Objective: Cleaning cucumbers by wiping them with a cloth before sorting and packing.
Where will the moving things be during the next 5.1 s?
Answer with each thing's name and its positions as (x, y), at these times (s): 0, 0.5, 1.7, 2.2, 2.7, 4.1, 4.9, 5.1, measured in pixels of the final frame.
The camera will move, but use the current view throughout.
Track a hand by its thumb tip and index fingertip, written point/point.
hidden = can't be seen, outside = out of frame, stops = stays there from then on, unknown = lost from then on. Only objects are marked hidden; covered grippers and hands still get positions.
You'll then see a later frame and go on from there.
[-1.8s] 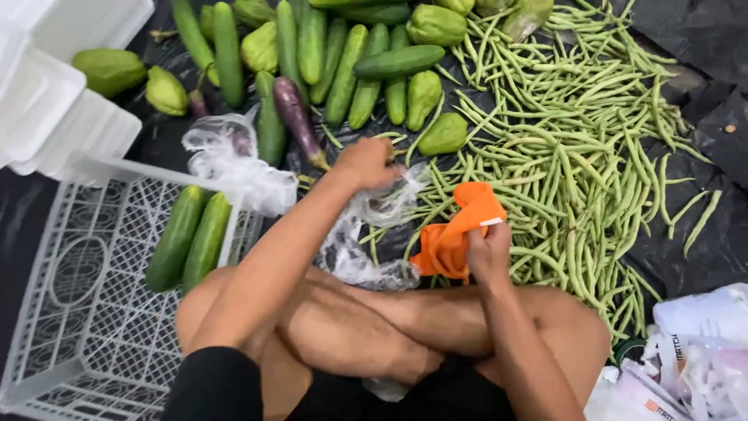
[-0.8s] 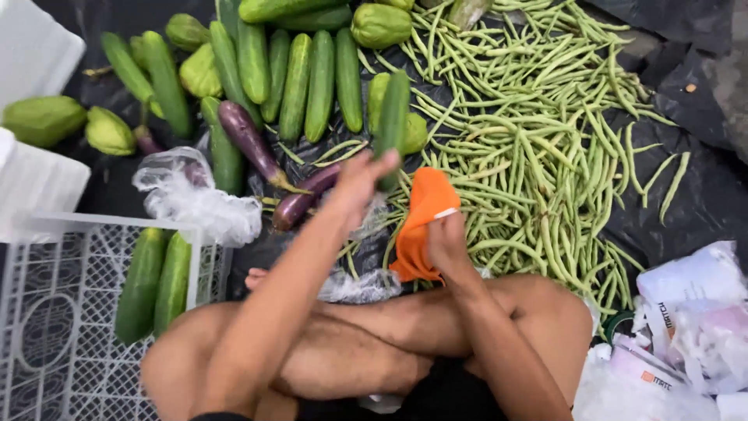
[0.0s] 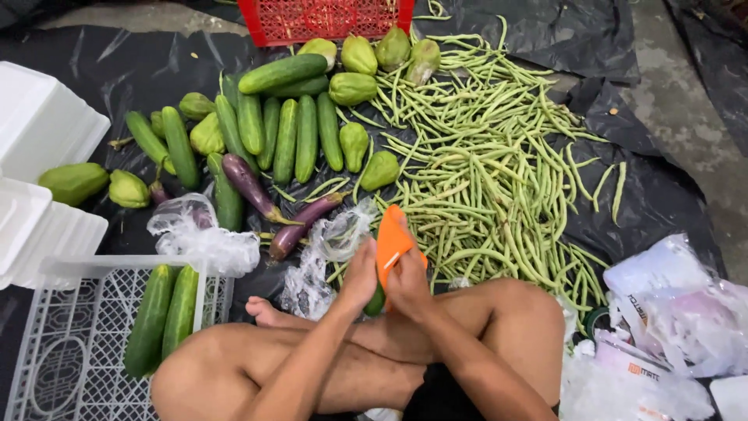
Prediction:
orange cloth: (395, 243) (407, 232) (382, 267) (395, 279) (390, 252) (402, 265) (397, 243) (399, 263)
green cucumber: (378, 281) (385, 273) (350, 234) (379, 256) (381, 251) (379, 250) (388, 269) (383, 254)
left hand: (377, 238)/(377, 239) (382, 241)/(389, 237) (378, 240)/(368, 220) (393, 255)/(386, 241) (372, 240)/(380, 255) (406, 260)/(393, 243) (409, 272)/(405, 256) (406, 265)/(390, 235)
right hand: (391, 259)/(386, 233) (414, 242)/(408, 218) (400, 245)/(396, 230) (400, 242)/(391, 254) (394, 244)/(390, 234) (416, 236)/(400, 236) (405, 234)/(404, 235) (402, 230)/(396, 250)

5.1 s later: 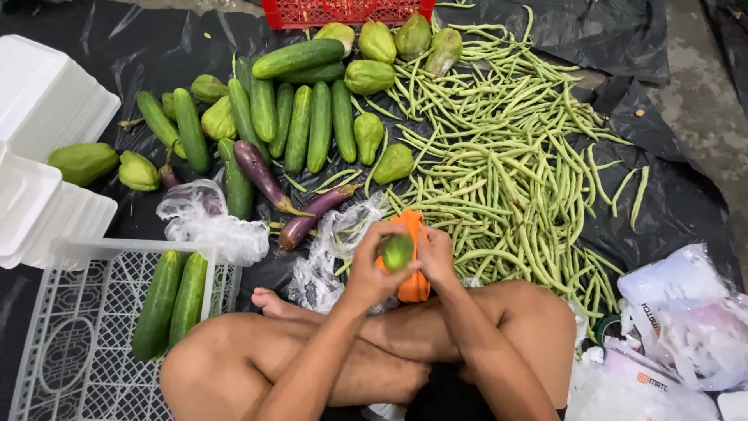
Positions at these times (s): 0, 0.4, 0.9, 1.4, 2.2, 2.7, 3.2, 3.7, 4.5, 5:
orange cloth: (410, 260) (402, 235) (415, 234) (423, 230) (384, 265) (405, 259) (398, 265) (400, 236) (396, 242) (388, 275)
green cucumber: (396, 251) (365, 234) (389, 275) (393, 273) (352, 230) (370, 241) (377, 235) (392, 240) (379, 264) (363, 228)
left hand: (421, 264)/(405, 232) (345, 210)/(358, 210) (405, 245)/(408, 240) (405, 240)/(405, 235) (331, 219)/(354, 212) (396, 245)/(383, 230) (390, 239)/(365, 226) (398, 242)/(392, 235) (379, 229)/(382, 235) (345, 219)/(357, 208)
right hand: (415, 226)/(408, 246) (409, 235)/(402, 259) (427, 225)/(422, 246) (436, 235)/(427, 255) (375, 289)/(368, 275) (416, 248)/(412, 235) (399, 251)/(399, 269) (416, 243)/(407, 220) (392, 248)/(396, 225) (381, 252)/(389, 232)

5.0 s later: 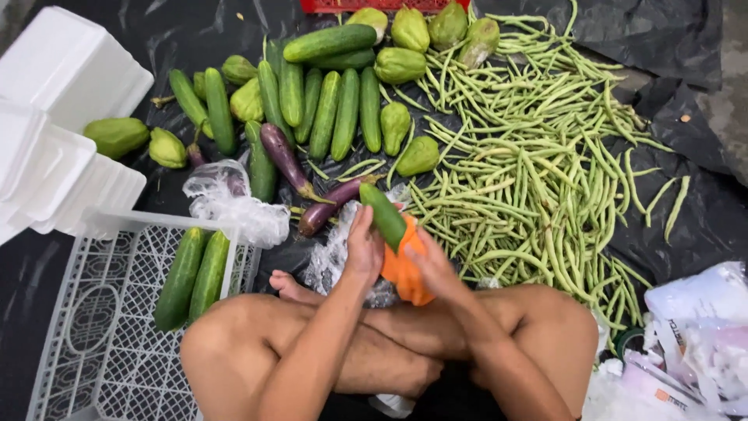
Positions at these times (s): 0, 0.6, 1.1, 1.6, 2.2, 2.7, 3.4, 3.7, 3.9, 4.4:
orange cloth: (406, 267) (412, 265) (433, 237) (418, 229) (419, 256) (424, 244) stops
green cucumber: (385, 218) (392, 231) (423, 250) (429, 258) (396, 221) (412, 246) (403, 265) (405, 262) (402, 265) (401, 270)
left hand: (367, 207)/(380, 197) (414, 232)/(403, 220) (452, 264)/(445, 237) (457, 268)/(450, 241) (422, 219)/(395, 208) (444, 273)/(416, 232) (439, 263)/(407, 223) (439, 266)/(409, 226) (438, 264)/(411, 226) (437, 261)/(411, 222)
right hand: (400, 243)/(409, 223) (444, 221)/(422, 249) (450, 211)/(436, 228) (440, 226)/(427, 227) (437, 214)/(424, 236) (429, 228)/(426, 221) (413, 230)/(422, 222) (416, 230)/(423, 228) (416, 229)/(423, 226) (422, 225)/(423, 227)

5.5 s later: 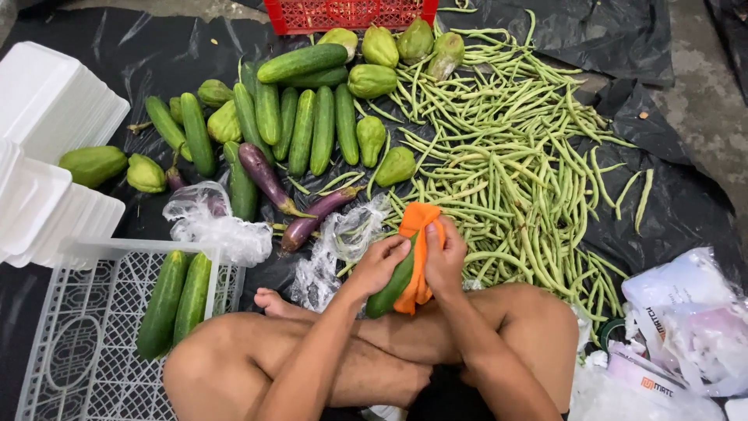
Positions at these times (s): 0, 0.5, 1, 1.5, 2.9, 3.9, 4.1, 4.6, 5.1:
orange cloth: (418, 248) (379, 260) (402, 268) (380, 283) (402, 249) (404, 267) (410, 274) (421, 258) (395, 230)
green cucumber: (394, 278) (354, 220) (386, 272) (339, 229) (391, 238) (389, 268) (390, 304) (404, 262) hidden
left hand: (408, 245)/(415, 249) (344, 210)/(344, 215) (400, 237)/(406, 233) (309, 210)/(340, 206) (407, 245)/(391, 232) (411, 255)/(399, 246) (418, 273)/(418, 260) (414, 292)/(405, 288) (416, 284)/(400, 262)
right hand: (430, 224)/(424, 219) (361, 279)/(356, 243) (419, 227)/(407, 208) (370, 280)/(373, 244) (423, 248)/(406, 224) (411, 236)/(405, 239) (424, 234)/(414, 238) (439, 217)/(426, 234) (380, 263)/(379, 268)

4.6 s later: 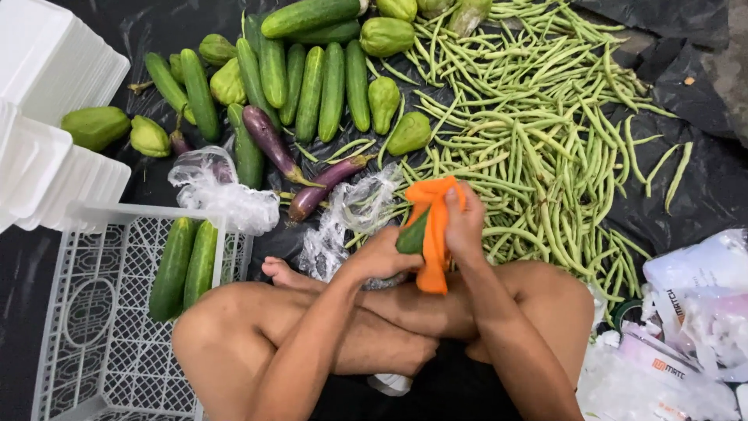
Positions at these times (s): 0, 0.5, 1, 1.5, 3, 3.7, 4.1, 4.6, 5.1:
orange cloth: (434, 229) (407, 199) (400, 207) (419, 204) (401, 252) (399, 233) (396, 230) (394, 231) (405, 230)
green cucumber: (415, 232) hidden hidden hidden (370, 206) (293, 197) (77, 263) (136, 267) (144, 258)
left hand: (424, 263)/(415, 258) (427, 256)/(411, 232) (373, 201)/(388, 210) (391, 223)/(421, 224) (403, 228)/(387, 197) (328, 215)/(313, 193) (106, 271)/(97, 247) (205, 270)/(184, 258) (208, 267)/(180, 243)
right hand: (455, 186)/(440, 204) (389, 233)/(388, 238) (384, 245)/(382, 241) (407, 223)/(408, 207) (398, 231)/(394, 227) (418, 220)/(413, 221) (419, 220)/(414, 226) (417, 218)/(413, 230) (433, 215)/(424, 219)

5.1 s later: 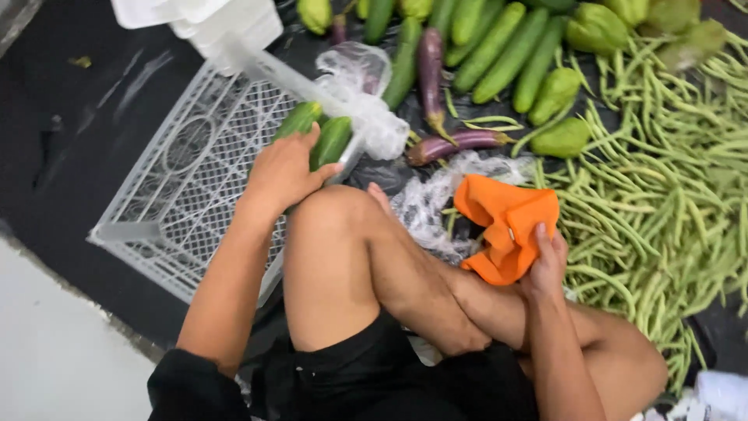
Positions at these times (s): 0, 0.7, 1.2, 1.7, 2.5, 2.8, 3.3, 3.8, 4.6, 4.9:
orange cloth: (506, 227) (538, 244) (529, 239) (537, 230) (496, 247) (523, 249) (645, 211) (568, 221) (568, 212) (565, 214)
green cucumber: (292, 131) (275, 129) stops
green cucumber: (538, 63) (538, 63) (538, 63) (529, 106) (511, 217) (527, 203) (524, 202) (513, 224) (501, 234) (519, 219)
left hand: (335, 170)/(313, 131) (518, 153)/(501, 134) (548, 116)/(508, 115) (522, 120)/(504, 103) (519, 159)/(512, 172) (542, 189)/(534, 186) (532, 177)/(538, 186) (528, 212)/(533, 209) (526, 200)/(530, 205) (535, 231)/(536, 212)
right hand: (546, 227)/(532, 227) (591, 242)/(570, 232) (568, 239)/(547, 243) (594, 230)/(567, 216) (531, 237)/(504, 231) (537, 234)/(514, 244) (704, 248)/(677, 205) (521, 238)/(544, 200) (539, 227)/(539, 207) (584, 239)/(580, 196)

